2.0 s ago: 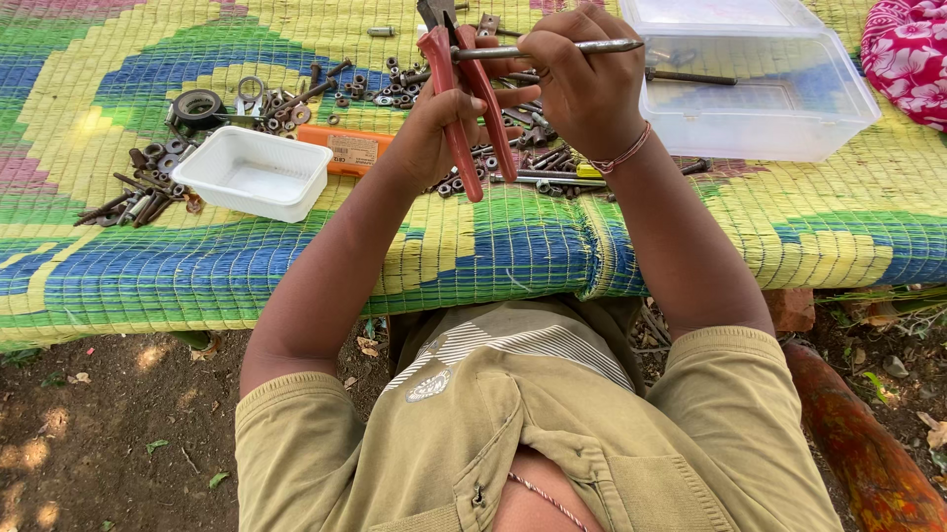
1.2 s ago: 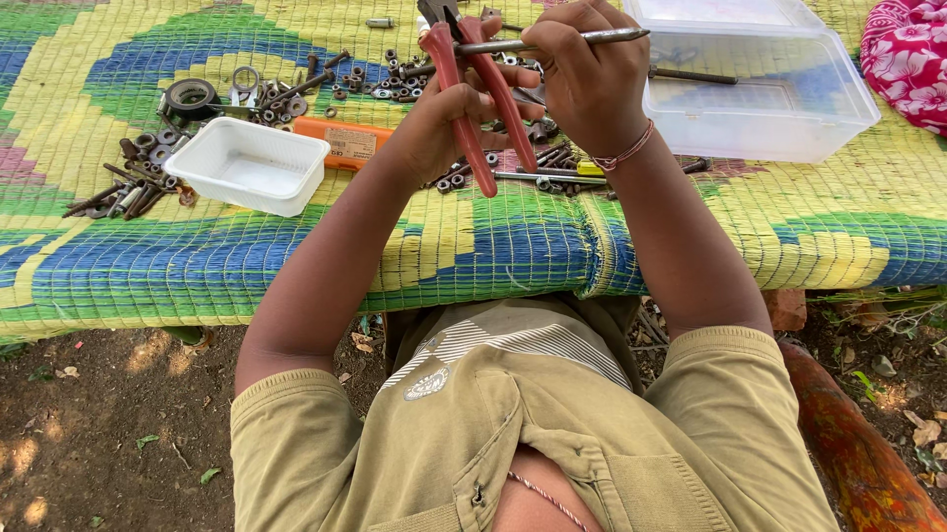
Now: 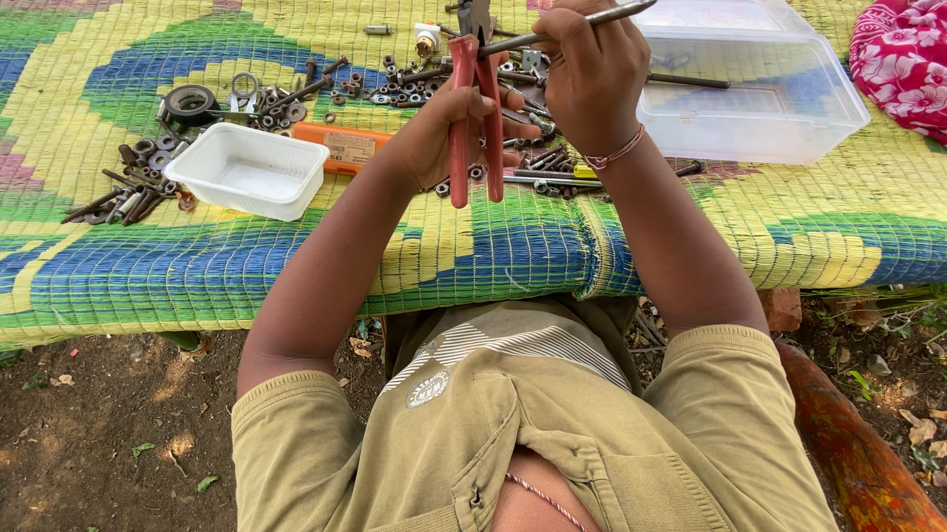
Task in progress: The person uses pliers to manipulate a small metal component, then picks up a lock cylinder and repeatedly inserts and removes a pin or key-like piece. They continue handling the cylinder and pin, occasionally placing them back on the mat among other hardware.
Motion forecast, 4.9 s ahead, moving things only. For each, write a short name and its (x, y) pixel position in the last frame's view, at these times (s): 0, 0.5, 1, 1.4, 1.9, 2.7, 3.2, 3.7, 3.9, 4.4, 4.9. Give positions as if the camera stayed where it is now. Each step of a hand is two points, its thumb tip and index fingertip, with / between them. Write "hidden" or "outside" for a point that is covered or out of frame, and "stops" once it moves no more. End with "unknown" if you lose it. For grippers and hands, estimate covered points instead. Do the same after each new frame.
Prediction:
red-handled pliers: (473, 81) (468, 81) (410, 58) (410, 57) (398, 58) (409, 122) (423, 164) (413, 163) (413, 160) (401, 76) (436, 66)
long steel nail: (559, 30) (520, 45) (476, 25) (485, 83) (501, 94) (520, 135) (535, 167) (530, 177) (532, 175) (511, 110) (534, 118)
left hand: (482, 109)/(502, 55) (483, 95)/(487, 77) (440, 79)/(423, 32) (449, 80)/(441, 35) (478, 101)/(449, 45) (497, 138)/(481, 93) (507, 164)/(496, 123) (501, 177)/(500, 126) (503, 170)/(496, 129) (484, 121)/(466, 56) (509, 123)/(508, 45)
right hand: (539, 19)/(547, 26) (530, 37)/(523, 34) (460, 150)/(504, 22) (429, 181)/(450, 53) (469, 107)/(484, 40) (455, 126)/(500, 59) (456, 153)/(513, 83) (466, 151)/(524, 90) (463, 146)/(522, 96) (480, 180)/(497, 42) (504, 122)/(507, 104)

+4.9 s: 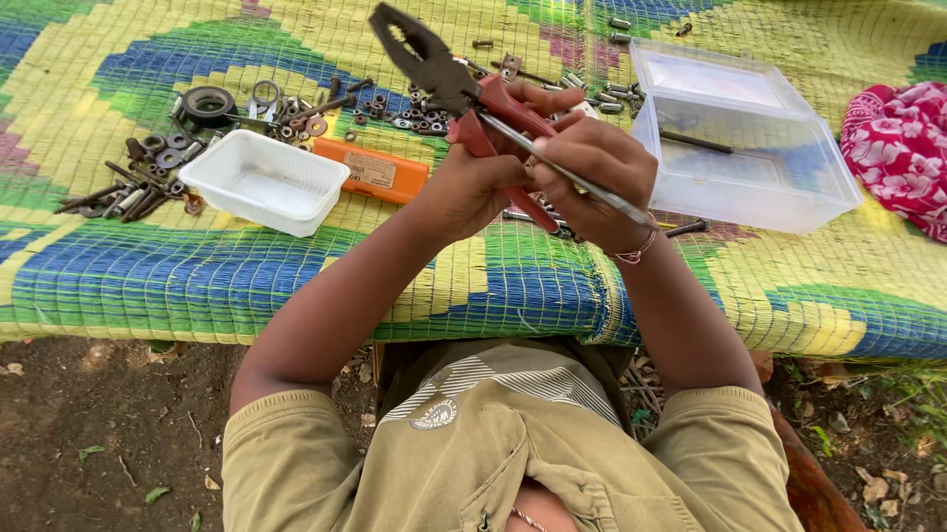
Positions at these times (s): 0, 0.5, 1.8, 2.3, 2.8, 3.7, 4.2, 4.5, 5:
red-handled pliers: (473, 106) (549, 145) (508, 124) (509, 124) (509, 124) (467, 148) (467, 157) (465, 152) (461, 150)
long steel nail: (565, 168) (701, 114) (639, 119) (665, 111) (683, 99) (763, 81) (789, 75) (688, 92) (549, 114)
left hand: (537, 168)/(545, 96) (543, 221)/(595, 150) (521, 183)/(546, 120) (521, 191)/(550, 118) (524, 186)/(549, 119) (483, 133)/(484, 139) (474, 127)/(478, 137) (471, 123)/(473, 137) (461, 113)/(473, 133)
right hand: (536, 168)/(541, 153) (668, 122)/(657, 115) (659, 123)/(648, 121) (687, 107)/(658, 110) (696, 98)/(681, 95) unknown

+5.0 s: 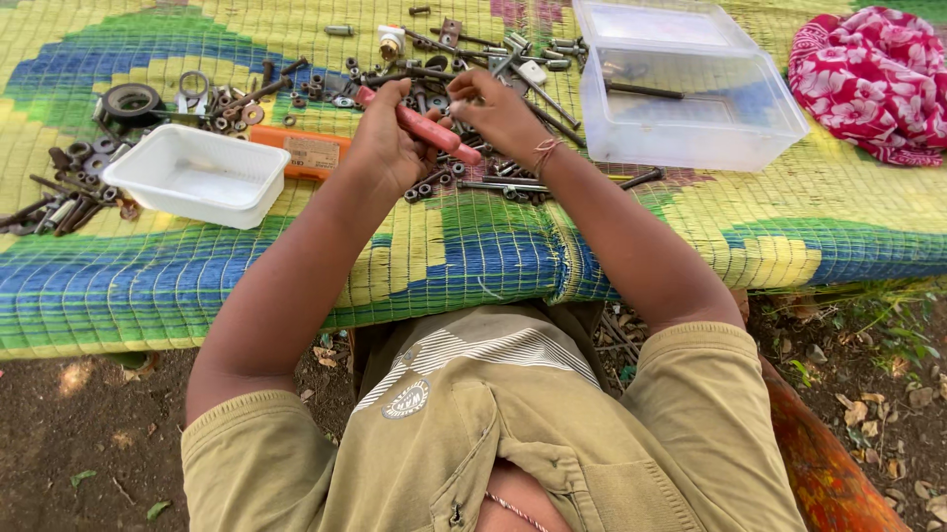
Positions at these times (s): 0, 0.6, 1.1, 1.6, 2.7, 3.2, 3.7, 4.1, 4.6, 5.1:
red-handled pliers: (407, 118) (403, 84) (379, 103) (379, 94) (397, 92) (385, 96) stops
long steel nail: (496, 71) (474, 86) (475, 73) stops
long rusty bolt: (629, 185) (629, 185) (629, 185) (629, 185) (629, 185) (609, 181) (608, 184) (601, 180) (611, 180) (611, 180)
left hand: (401, 78)/(418, 99) (428, 71)/(420, 74) (385, 128)/(382, 96) (419, 136)/(403, 104) (437, 133)/(420, 92) (455, 154)/(457, 107) (413, 125)/(431, 90) (425, 143)/(440, 114) (431, 143)/(450, 115) (440, 146)/(452, 118)
right hand: (454, 102)/(454, 86) (484, 70)/(488, 63) (538, 81)/(526, 62) (660, 16)/(665, 13) (655, 81)/(651, 53) (631, 171)/(633, 160) (627, 184)/(642, 173) (621, 166)/(637, 164) (659, 142)/(670, 114) (677, 162)/(657, 149)

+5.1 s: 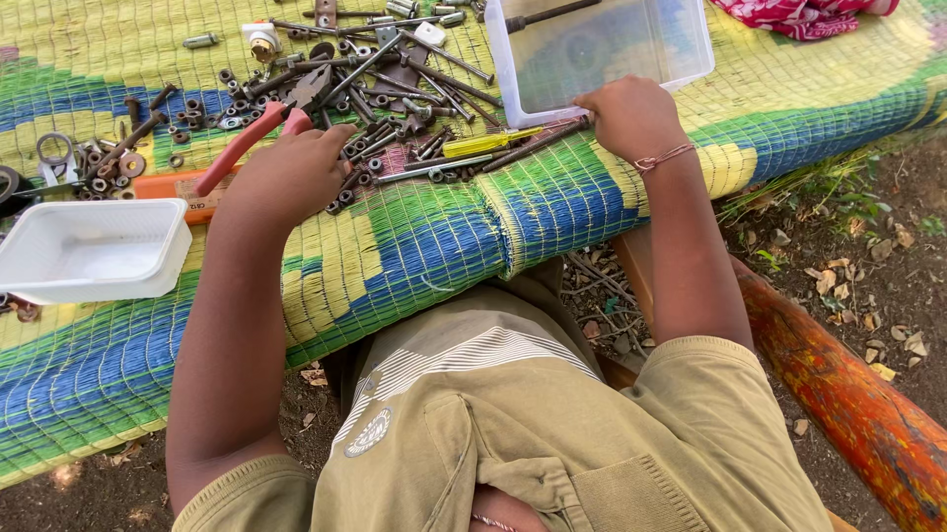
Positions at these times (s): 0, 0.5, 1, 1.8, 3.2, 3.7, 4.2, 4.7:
red-handled pliers: (278, 118) (278, 118) (278, 118) (278, 118) (268, 102) (262, 98) (255, 101) (257, 77)
long rusty bolt: (536, 145) (536, 145) (536, 145) (529, 163) (525, 155) stops
left hand: (340, 162)/(347, 127) (354, 170)/(355, 132) (394, 186)/(388, 160) (395, 138)/(387, 141) (256, 145)/(261, 65) (239, 134)/(245, 65) (230, 123)/(234, 42) (285, 118)/(236, 34)
right hand: (598, 111)/(575, 101) (592, 88)/(574, 71) (553, 113)/(562, 106) (548, 157)/(545, 142) (556, 146)/(553, 135) (574, 150)/(556, 127) (577, 151)/(566, 135) (577, 134)/(572, 130)

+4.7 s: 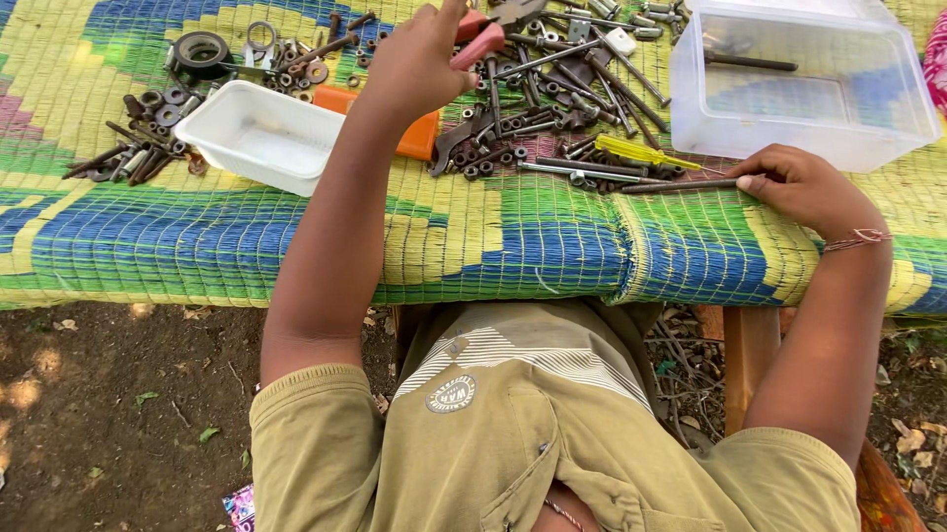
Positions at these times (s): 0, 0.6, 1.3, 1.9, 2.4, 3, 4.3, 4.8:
red-handled pliers: (473, 33) (423, 56) (432, 55) stops
dark bolt with silver nut: hidden hidden hidden hidden hidden hidden (656, 44) (576, 217)
left hand: (470, 77)/outside (454, 66)/(466, 39) (485, 142)/(490, 108) (471, 103)/(499, 83) (449, 107)/(470, 97) (490, 55)/(495, 41) (617, 61)/(642, 49) (544, 233)/(559, 211)
right hand: (743, 182)/(735, 177) (739, 176)/(735, 171) (736, 172)/(734, 168) (734, 170)/(733, 164) (733, 172)/(730, 167) (722, 167)/(723, 158) (712, 157)/(763, 116) (573, 211)/(608, 207)

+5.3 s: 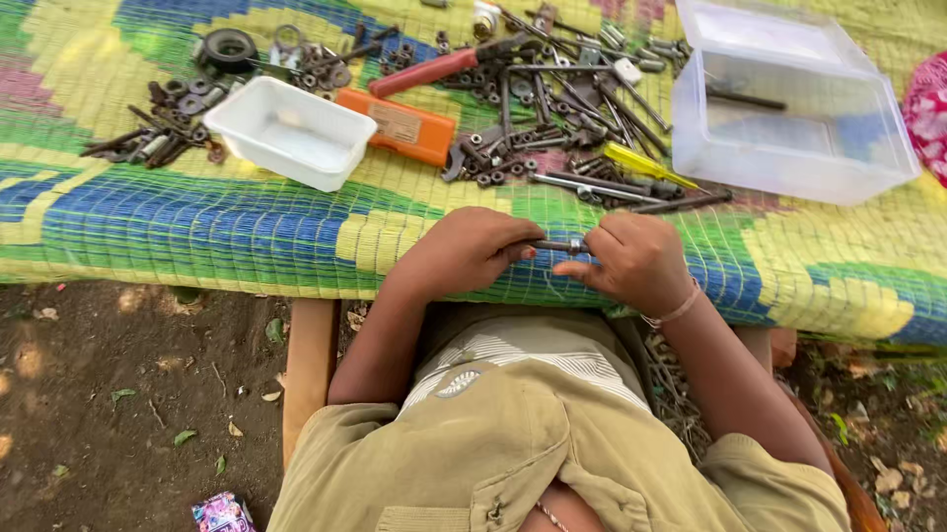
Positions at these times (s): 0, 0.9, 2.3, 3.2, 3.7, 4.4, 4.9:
dark bolt with silver nut: (559, 245) (577, 218) (573, 218) (574, 211) (574, 208) (575, 213) (576, 215)
left hand: (532, 254)/(538, 237) (542, 222)/(538, 218) (542, 222)/(553, 204) (528, 221)/(560, 205) (531, 213)/(570, 195) (540, 217)/(574, 201) (545, 224)/(579, 207)
right hand: (557, 267)/(607, 253) (578, 232)/(624, 228) (565, 243)/(609, 221) (566, 231)/(605, 224) (564, 229)/(604, 219) (571, 219)/(581, 202) (571, 222)/(584, 210)

